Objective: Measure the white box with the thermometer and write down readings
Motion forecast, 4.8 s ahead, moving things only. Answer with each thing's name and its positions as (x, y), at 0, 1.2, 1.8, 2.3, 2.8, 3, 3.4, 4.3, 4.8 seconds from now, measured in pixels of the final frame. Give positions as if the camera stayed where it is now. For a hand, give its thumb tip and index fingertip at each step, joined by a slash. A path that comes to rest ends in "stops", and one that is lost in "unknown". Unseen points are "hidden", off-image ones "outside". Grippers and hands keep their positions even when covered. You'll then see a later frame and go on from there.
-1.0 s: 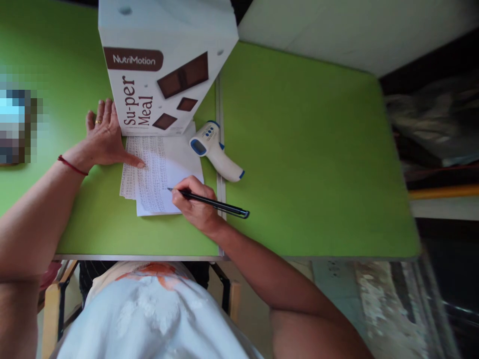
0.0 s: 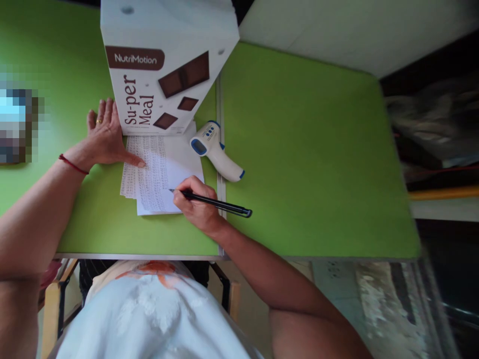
white Super Meal box: (162, 77) (154, 60) (162, 90) (159, 94) stops
white and blue infrared thermometer: (215, 150) (215, 150) (206, 148) (183, 143) (178, 149) stops
black pen: (212, 201) (179, 191) (180, 213) stops
left hand: (144, 166)/(127, 98) (138, 116)/(130, 105) (142, 124)/(132, 120) (146, 135)/(134, 112) (146, 138)/(136, 117) (145, 138)/(136, 116) (145, 137)/(136, 116) (146, 138)/(137, 115) (147, 142)/(135, 116)
right hand: (174, 190)/(179, 197) (182, 178)/(165, 168) (199, 159)/(205, 148) (164, 155)/(165, 153) (153, 158)/(158, 156) (154, 157)/(159, 160) (153, 157)/(160, 164) (150, 158)/(158, 166) (151, 156)/(158, 161)

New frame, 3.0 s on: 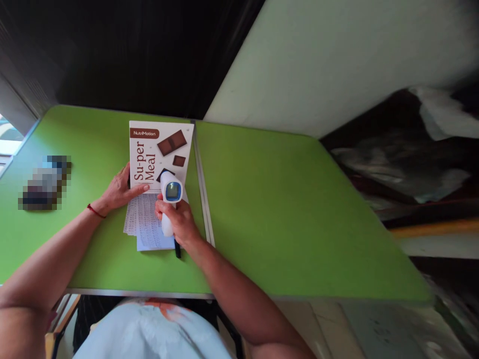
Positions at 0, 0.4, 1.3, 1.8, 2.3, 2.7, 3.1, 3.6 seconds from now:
white and blue infrared thermometer: (169, 198) (169, 197) (169, 198) (169, 198) (170, 199) (174, 201) (180, 203) (199, 196)
right hand: (155, 202)/(160, 204) (155, 201)/(161, 206) (153, 202)/(159, 208) (154, 201)/(159, 204) (155, 199)/(158, 203) (158, 203)/(161, 204) (162, 206)/(167, 207) (182, 200)/(185, 202)

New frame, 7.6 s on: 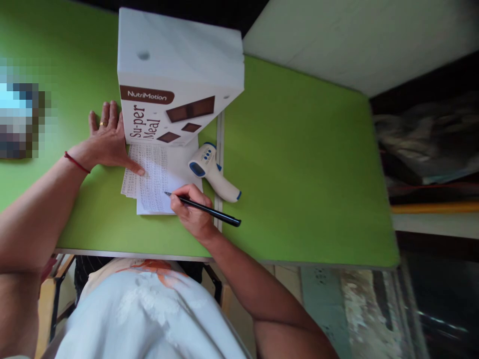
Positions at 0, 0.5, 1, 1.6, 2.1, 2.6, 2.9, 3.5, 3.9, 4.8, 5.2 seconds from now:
white Super Meal box: (177, 93) (177, 93) (177, 93) (177, 93) (177, 93) (177, 93) (177, 93) (177, 93) (177, 93) (173, 94) (162, 67)
black pen: (204, 208) (204, 208) (204, 208) (205, 209) (206, 209) (210, 208) (208, 208) (209, 207) (208, 207) (178, 202) (177, 205)
left hand: (151, 173)/(131, 105) (151, 175)/(131, 105) (152, 174)/(133, 106) (154, 173)/(132, 104) (151, 175)/(130, 106) (148, 174)/(133, 104) (146, 173)/(131, 103) (142, 172)/(134, 106) (146, 175)/(134, 105) (155, 149)/(147, 107) (149, 124)/(136, 100)
right hand: (173, 196)/(174, 201) (173, 196)/(174, 201) (172, 197)/(174, 202) (173, 196)/(175, 202) (174, 196)/(176, 202) (176, 195)/(178, 201) (175, 195)/(177, 201) (175, 195)/(177, 200) (175, 195)/(177, 201) (183, 187)/(164, 178) (182, 192)/(163, 178)

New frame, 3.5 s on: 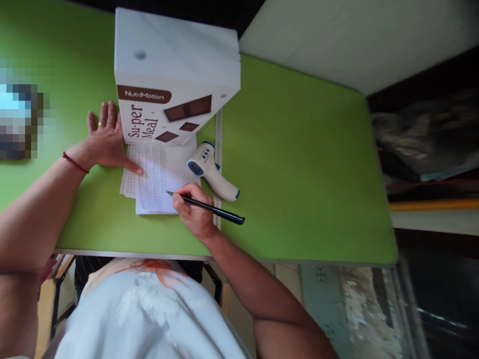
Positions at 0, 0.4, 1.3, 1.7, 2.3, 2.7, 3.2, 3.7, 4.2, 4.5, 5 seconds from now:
white Super Meal box: (174, 92) (174, 92) (171, 95) (160, 67) (161, 86) (157, 90) (153, 96) stops
white and blue infrared thermometer: (211, 171) (211, 171) (211, 171) (211, 171) (203, 163) (205, 148) (169, 155) stops
black pen: (207, 206) (207, 206) (178, 203) (176, 207) (179, 223) stops
left hand: (141, 172)/(132, 107) (145, 175)/(132, 105) (154, 149)/(145, 107) (147, 124)/(134, 100) (144, 134)/(136, 105) (144, 129)/(137, 110) (138, 130)/(133, 113) (138, 142)/(135, 111) stops
right hand: (174, 194)/(176, 199) (174, 195)/(176, 200) (182, 187)/(163, 178) (181, 192)/(162, 178) (198, 176)/(205, 158) (189, 166)/(195, 154) (154, 163)/(157, 163) (150, 162)/(154, 168) stops

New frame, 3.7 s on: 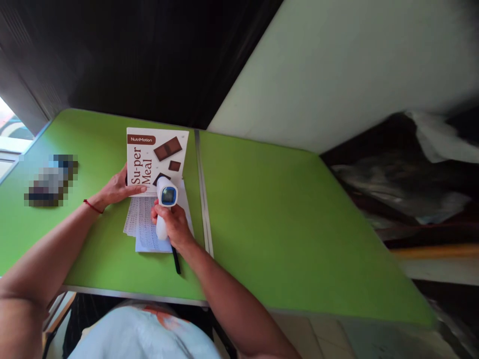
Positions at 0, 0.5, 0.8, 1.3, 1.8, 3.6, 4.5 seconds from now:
white Super Meal box: (156, 163) (155, 162) (156, 162) (156, 161) (155, 162) (160, 161) (167, 164)
white and blue infrared thermometer: (165, 203) (166, 204) (166, 204) (166, 203) (166, 203) (204, 199) (196, 206)
right hand: (154, 206)/(157, 211) (155, 206)/(156, 209) (154, 205)/(156, 210) (154, 205)/(157, 209) (155, 205)/(157, 208) (196, 210)/(202, 198) (194, 214)/(195, 211)

